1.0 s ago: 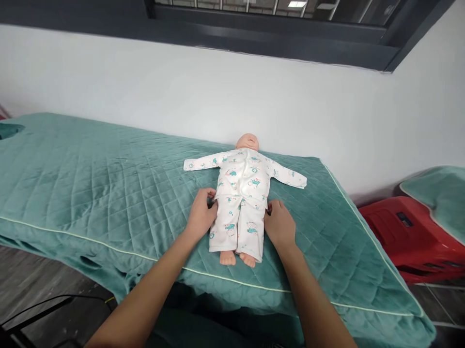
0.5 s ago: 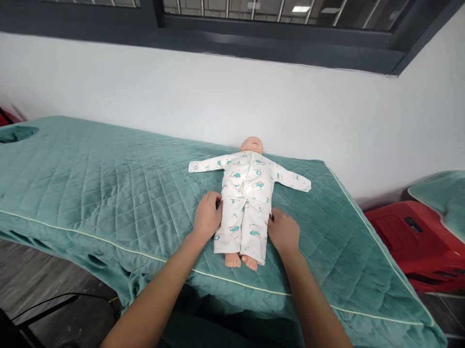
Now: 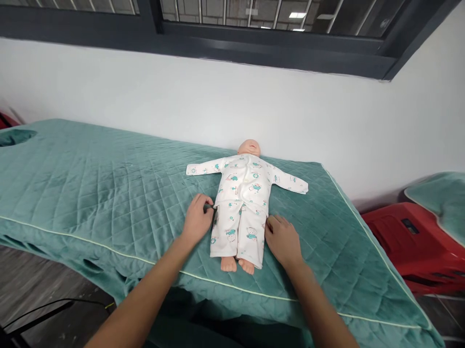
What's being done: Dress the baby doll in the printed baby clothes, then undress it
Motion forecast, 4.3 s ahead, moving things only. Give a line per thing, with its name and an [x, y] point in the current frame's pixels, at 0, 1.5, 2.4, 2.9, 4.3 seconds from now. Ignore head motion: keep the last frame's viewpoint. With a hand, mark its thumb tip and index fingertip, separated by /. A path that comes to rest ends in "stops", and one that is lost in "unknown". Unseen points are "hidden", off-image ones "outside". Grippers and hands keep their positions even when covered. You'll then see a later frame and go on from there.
left hand: [207, 208]/[212, 205] [188, 175]/[190, 167] [216, 256]/[219, 248] [207, 260]/[210, 260] [236, 254]/[241, 254]
right hand: [266, 221]/[268, 231] [294, 194]/[308, 188] [240, 261]/[233, 250] [240, 261]/[234, 264] [259, 266]/[259, 271]

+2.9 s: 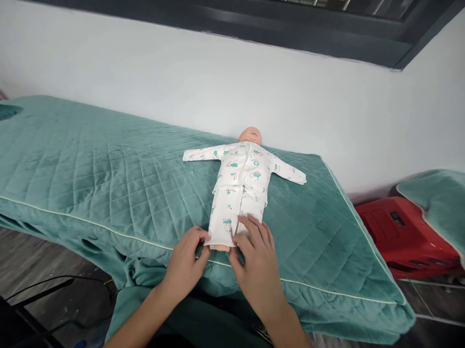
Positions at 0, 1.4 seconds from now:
left hand: [205, 242]/[209, 243] [234, 238]/[239, 238]
right hand: [238, 243]/[232, 246] [256, 249]/[256, 253]

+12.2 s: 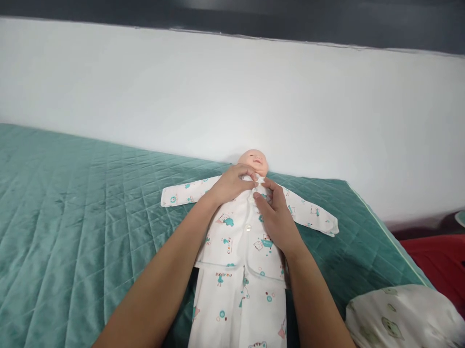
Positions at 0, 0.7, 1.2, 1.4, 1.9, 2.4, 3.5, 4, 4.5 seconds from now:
white printed baby shirt: [248, 220] [248, 223] [246, 228] [246, 230] [246, 226] [248, 228] [246, 226] stops
left hand: [257, 182]/[258, 183] [250, 179]/[258, 178] [247, 196]/[254, 198] [246, 198]/[253, 198] [249, 201]/[253, 198] [250, 204]/[252, 203] [246, 233]/[252, 233] [244, 233]/[251, 232] [244, 231]/[249, 230]
right hand: [257, 192]/[261, 182] [262, 192]/[263, 182] [261, 200]/[258, 200] [261, 214]/[257, 202] [260, 214]/[252, 203] [259, 214]/[259, 206] [251, 230]/[261, 219] [248, 228]/[259, 220] [248, 227]/[256, 219]

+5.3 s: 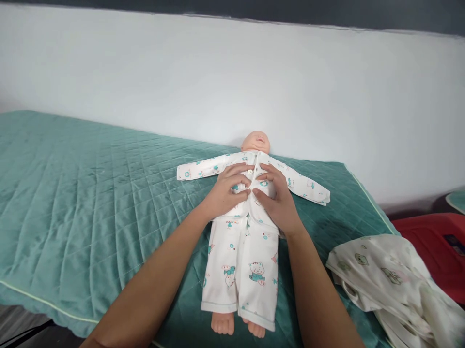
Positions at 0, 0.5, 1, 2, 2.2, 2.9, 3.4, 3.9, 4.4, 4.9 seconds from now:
white printed baby shirt: [250, 187] [251, 187] [251, 186] [251, 183] [251, 182] [251, 182] [250, 182] [250, 182] [250, 183] [217, 196]
left hand: [250, 189]/[251, 190] [251, 188]/[259, 179] [251, 191]/[249, 181] [216, 172]/[215, 173] [200, 169]/[201, 165] [224, 170]/[231, 162] [214, 168]/[219, 159] [205, 168]/[211, 161] [212, 165]/[212, 159] [217, 170]/[216, 159]
right hand: [255, 188]/[258, 181] [252, 188]/[257, 189] [252, 189]/[255, 192] [280, 179]/[284, 184] [301, 180]/[305, 184] [281, 180]/[276, 167] [283, 186]/[282, 168] [289, 185]/[294, 171] [279, 176]/[279, 157] [219, 166]/[217, 159]

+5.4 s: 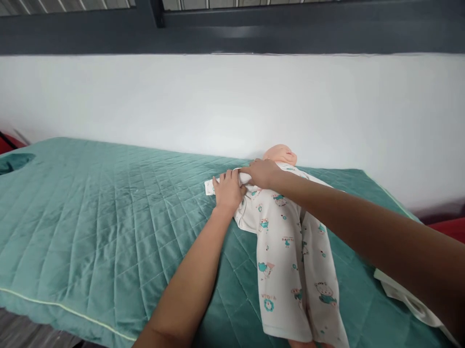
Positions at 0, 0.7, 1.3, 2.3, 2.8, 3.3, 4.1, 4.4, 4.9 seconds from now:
baby doll: [291, 230] [302, 231] [294, 233] [298, 233] [284, 234] [273, 231] [266, 232] [268, 235] [282, 234]
white printed baby shirt: [247, 211] [253, 206] [250, 211] [317, 198] [322, 209] [314, 203] [310, 205] stops
left hand: [241, 185]/[239, 172] [236, 185]/[232, 181] [237, 184]/[238, 178] [313, 185]/[315, 183] [316, 193]/[315, 191] [304, 190]/[308, 186] [300, 178]/[304, 174] [310, 186]/[313, 178] [282, 176]/[279, 172]
right hand: [250, 180]/[243, 175] [268, 172]/[260, 169] [253, 181]/[249, 172] [323, 189]/[316, 179] [320, 186]/[315, 183] [329, 185]/[325, 182] [335, 185]/[331, 182] [359, 185]/[362, 179] [311, 176]/[304, 171]

